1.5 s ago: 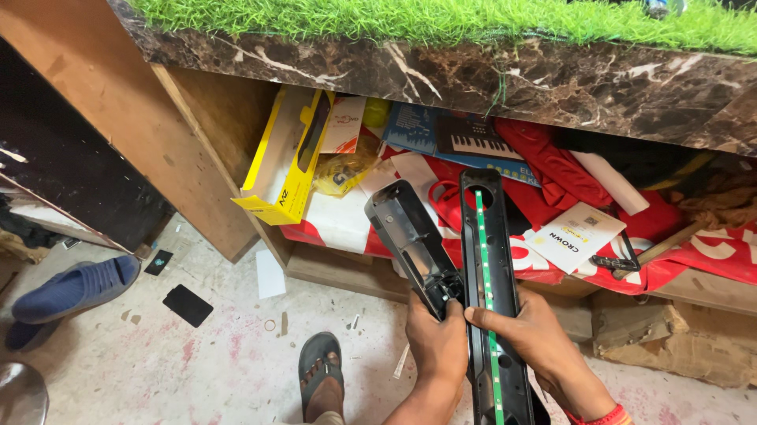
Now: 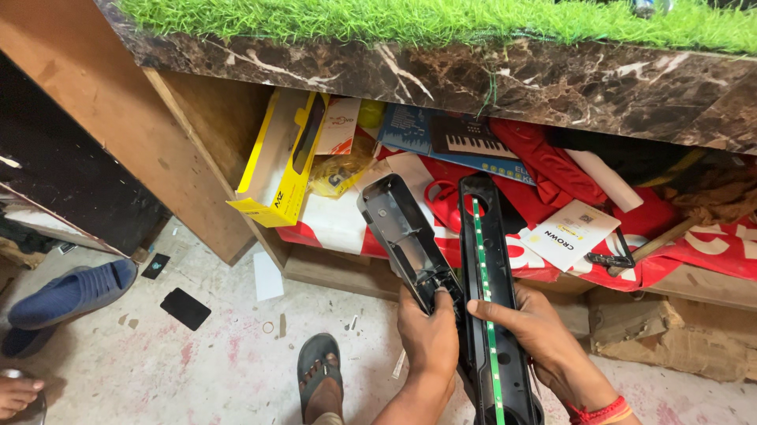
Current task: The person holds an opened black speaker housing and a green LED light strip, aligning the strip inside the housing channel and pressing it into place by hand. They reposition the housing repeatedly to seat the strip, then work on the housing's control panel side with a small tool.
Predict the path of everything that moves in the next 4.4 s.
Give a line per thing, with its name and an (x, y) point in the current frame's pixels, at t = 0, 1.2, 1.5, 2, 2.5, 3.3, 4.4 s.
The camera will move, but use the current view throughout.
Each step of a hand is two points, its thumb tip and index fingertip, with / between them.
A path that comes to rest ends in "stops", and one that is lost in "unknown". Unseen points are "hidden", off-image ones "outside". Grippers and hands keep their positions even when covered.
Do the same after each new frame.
black speaker panel with green LED strip: (488, 301) (488, 302) (488, 302) (488, 302) (488, 302) (489, 299) (496, 285)
right hand: (474, 306)/(473, 304) (474, 308)/(472, 304) (475, 308)/(472, 305) (475, 307)/(472, 305) (474, 308)/(471, 303) (477, 314)/(474, 302) (507, 281)/(495, 303)

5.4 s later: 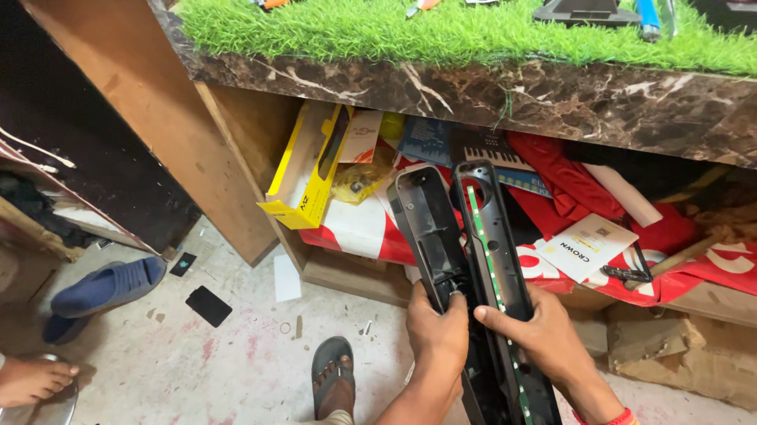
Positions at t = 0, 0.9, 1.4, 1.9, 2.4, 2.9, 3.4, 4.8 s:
black speaker housing shell: (451, 281) (477, 295) (474, 292) stops
black speaker panel with green LED strip: (499, 295) (528, 301) stops
left hand: (457, 294)/(451, 285) (449, 278)/(475, 282) (479, 299)/(468, 288) (491, 310)/(471, 281) (487, 308)/(460, 282) (483, 308)/(460, 284) (487, 304)/(463, 279) (479, 297)/(460, 276)
right hand: (484, 313)/(492, 306) (516, 295)/(502, 310) (511, 297)/(505, 305) (513, 298)/(507, 306) (509, 303)/(505, 312) (509, 302)/(505, 310) stops

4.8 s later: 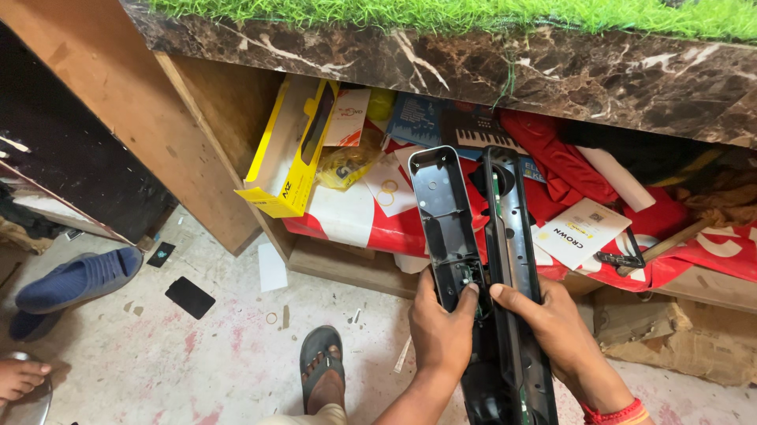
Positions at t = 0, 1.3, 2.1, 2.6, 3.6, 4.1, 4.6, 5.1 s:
black speaker housing shell: (462, 276) (462, 274) (461, 273) (480, 276) (482, 274) (472, 274) (465, 275) (465, 274)
left hand: (472, 286)/(452, 265) (465, 284)/(449, 262) (458, 283)/(447, 262) (487, 303)/(474, 273) (489, 305)/(461, 263) (477, 290)/(456, 270) (471, 289)/(450, 272) (467, 285)/(450, 268)
right hand: (500, 290)/(495, 295) (497, 291)/(490, 294) (497, 292)/(490, 294) (514, 279)/(505, 283) (513, 279)/(504, 287) (505, 286)/(497, 291) stops

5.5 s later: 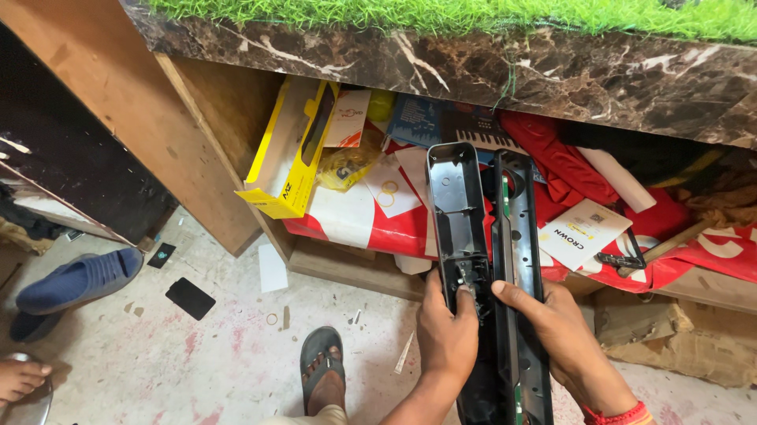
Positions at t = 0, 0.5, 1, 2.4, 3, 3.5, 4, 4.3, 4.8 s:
right hand: (503, 287)/(492, 293) (500, 288)/(490, 295) (492, 289)/(486, 294) (494, 285)/(485, 295) (493, 285)/(484, 296) stops

